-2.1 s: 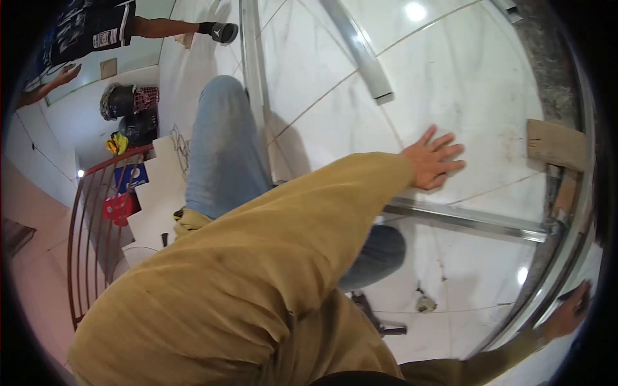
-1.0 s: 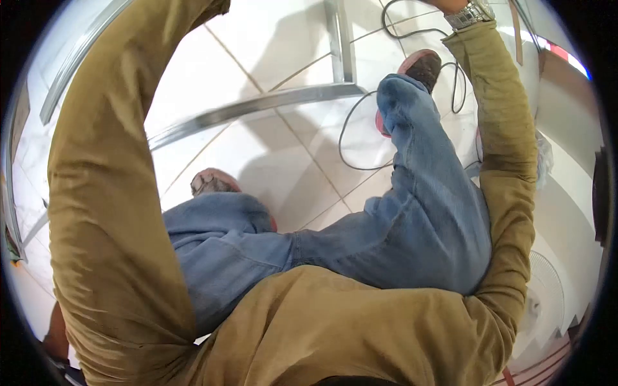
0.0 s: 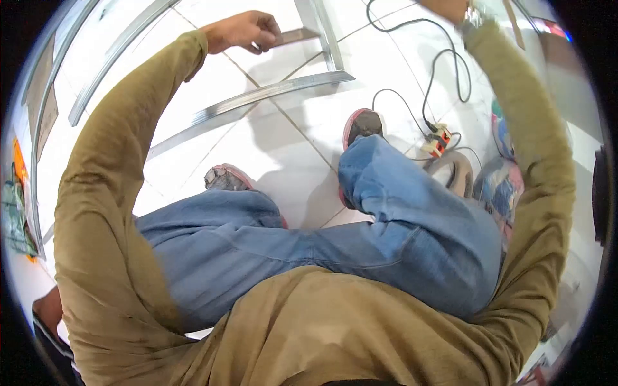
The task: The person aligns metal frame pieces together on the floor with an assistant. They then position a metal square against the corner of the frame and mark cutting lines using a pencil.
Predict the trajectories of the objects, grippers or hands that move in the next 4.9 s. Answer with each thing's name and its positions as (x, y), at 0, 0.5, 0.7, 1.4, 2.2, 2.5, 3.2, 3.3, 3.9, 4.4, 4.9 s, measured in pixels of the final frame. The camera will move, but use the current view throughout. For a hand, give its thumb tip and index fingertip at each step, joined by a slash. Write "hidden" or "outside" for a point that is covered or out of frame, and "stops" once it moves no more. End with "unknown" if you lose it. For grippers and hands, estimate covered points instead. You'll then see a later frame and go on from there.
metal try square with brown handle: hidden (317, 71) (321, 70) (325, 62) hidden hidden (325, 62) (325, 65) (326, 65) (325, 63) (308, 60)
blue pencil: hidden (372, 64) (362, 61) (361, 63) hidden hidden hidden hidden hidden (376, 26) (365, 67)
long steel tube with mitred end: (222, 108) (222, 108) (222, 108) (250, 105) (263, 91) stops
rectangular steel tube crosspiece: (326, 31) (326, 31) (326, 31) (326, 31) hidden hidden (315, 47) stops

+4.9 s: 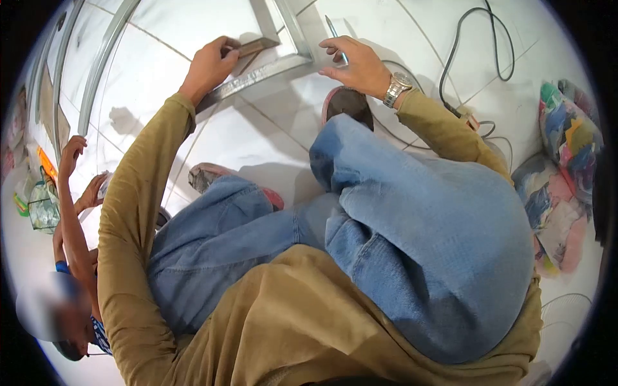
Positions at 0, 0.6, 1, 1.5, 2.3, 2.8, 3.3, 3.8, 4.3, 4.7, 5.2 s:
blue pencil: (336, 39) (324, 38) (320, 40) (321, 43) (341, 39) (309, 50) (304, 49) (309, 47) (317, 56) (319, 3) (259, 27)
long steel tube with mitred end: (212, 96) (289, 62) (289, 64) (289, 65) (169, 121) (170, 121) (173, 117) (174, 118) (173, 118) (177, 117) (185, 113)
left hand: (237, 52)/(235, 44) (290, 76)/(293, 52) (285, 75)/(291, 53) (284, 75)/(292, 51) (280, 74)/(280, 50) (263, 79)/(257, 65) (262, 79)/(258, 66) (262, 81)/(256, 66) (262, 79)/(257, 65) (259, 80)/(254, 63) (255, 83)/(250, 64)
right hand: (324, 69)/(323, 47) (319, 70)/(322, 56) (316, 64)/(319, 58) (317, 64)/(318, 57) (345, 54)/(334, 44) (327, 59)/(313, 47) (326, 60)/(312, 46) (336, 55)/(315, 43) (347, 67)/(339, 58) (319, 16)/(310, 10) (260, 37)/(251, 31)

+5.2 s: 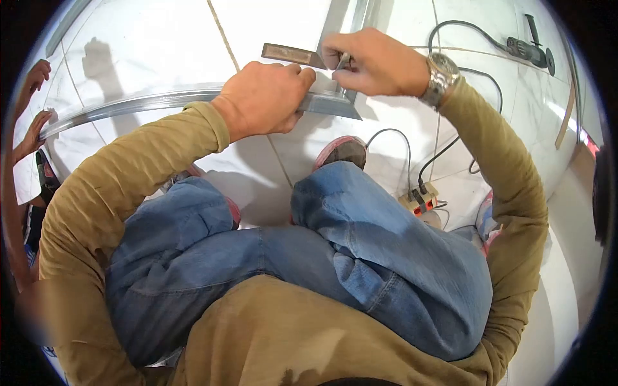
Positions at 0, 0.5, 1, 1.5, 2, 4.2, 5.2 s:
metal try square with brown handle: (317, 56) (315, 58) (329, 56) stops
blue pencil: (345, 63) (337, 67) (359, 43) (377, 25) (406, 37) hidden hidden
long steel tube with mitred end: (188, 97) (188, 99) (185, 100) (150, 111) (174, 99) hidden (221, 102)
rectangular steel tube crosspiece: (362, 17) (362, 17) (362, 17) (363, 63) (378, 66) hidden (356, 47)
left hand: (289, 107)/(296, 83) (290, 109)/(295, 81) (290, 106)/(296, 82) (293, 109)/(305, 90) (276, 101)/(290, 83) unknown
right hand: (339, 75)/(332, 58) (341, 82)/(346, 81) (374, 16)/(375, 21) (365, 30)/(378, 33) (395, 39)/(407, 45) unknown

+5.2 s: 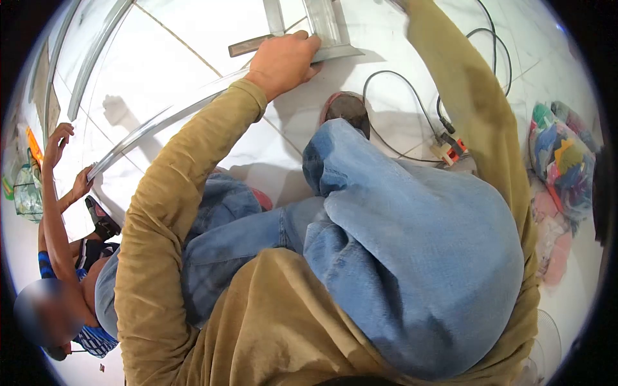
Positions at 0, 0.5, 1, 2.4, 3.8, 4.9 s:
metal try square with brown handle: (274, 27) (274, 27) (274, 27) (274, 27) (305, 33) (305, 35)
blue pencil: hidden (359, 49) (362, 46) (397, 30) (377, 42) (368, 40)
long steel tube with mitred end: (203, 98) (210, 97) (210, 96) (183, 109) (244, 76) (240, 79)
left hand: (318, 65)/(310, 49) (319, 64)/(316, 45) (323, 63)/(319, 48) (319, 57)/(306, 41) (295, 46)/(288, 43) (294, 47)/(288, 44)
right hand: outside (346, 65)/(340, 42) (349, 57)/(345, 39) (389, 36)/(383, 31) (352, 53)/(359, 47) (354, 63)/(356, 39)

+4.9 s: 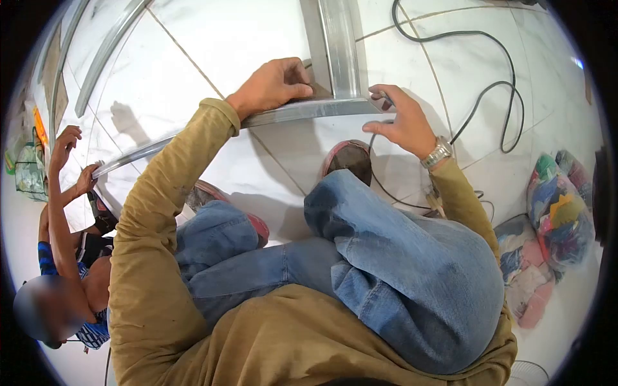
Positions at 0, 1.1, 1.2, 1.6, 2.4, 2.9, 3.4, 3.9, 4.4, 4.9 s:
metal try square with brown handle: (321, 83) (286, 73) (286, 73) (286, 73) (286, 73) (286, 73) (288, 71) (309, 84) (319, 86) (318, 80)
blue pencil: (384, 97) (376, 107) stops
long steel tube with mitred end: (251, 121) (216, 125) (215, 128) (215, 130) (227, 129) (220, 132) (227, 123) (237, 120) (243, 120) (242, 120)
left hand: (308, 92)/(302, 88) (324, 121)/(324, 91) (319, 120)/(326, 94) (318, 117)/(322, 97) (335, 113)/(326, 95) (333, 113)/(328, 96) (282, 84)/(278, 58) (290, 92)/(289, 84) (298, 91)/(297, 86) (298, 93)/(298, 88)
right hand: (366, 121)/(372, 94) (366, 114)/(363, 99) (364, 113)/(362, 99) (360, 112)/(358, 99) (362, 110)/(363, 94) (360, 108)/(362, 95) (360, 110)/(362, 96) (363, 111)/(361, 93) stops

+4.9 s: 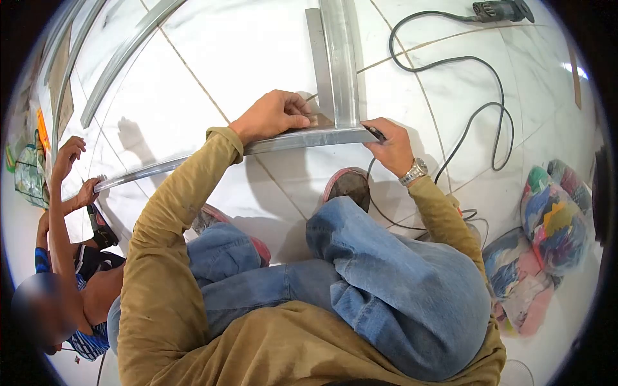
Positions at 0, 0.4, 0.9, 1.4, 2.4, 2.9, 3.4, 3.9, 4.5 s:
metal try square with brown handle: (323, 111) (312, 101) (295, 97) (295, 97) (295, 97) (295, 97) (295, 97) (305, 107) (326, 111)
long steel tube with mitred end: (251, 148) (251, 146) (222, 154) (228, 151) (232, 163) (233, 163) (197, 168) (252, 142) (259, 141)
left hand: (305, 123)/(305, 118) (299, 111)/(297, 106) (320, 147)/(327, 129) (318, 144)/(334, 125) (338, 147)/(332, 130) (337, 145)/(336, 129) (349, 147)/(347, 120) (294, 116)/(287, 99) (312, 121)/(310, 112)

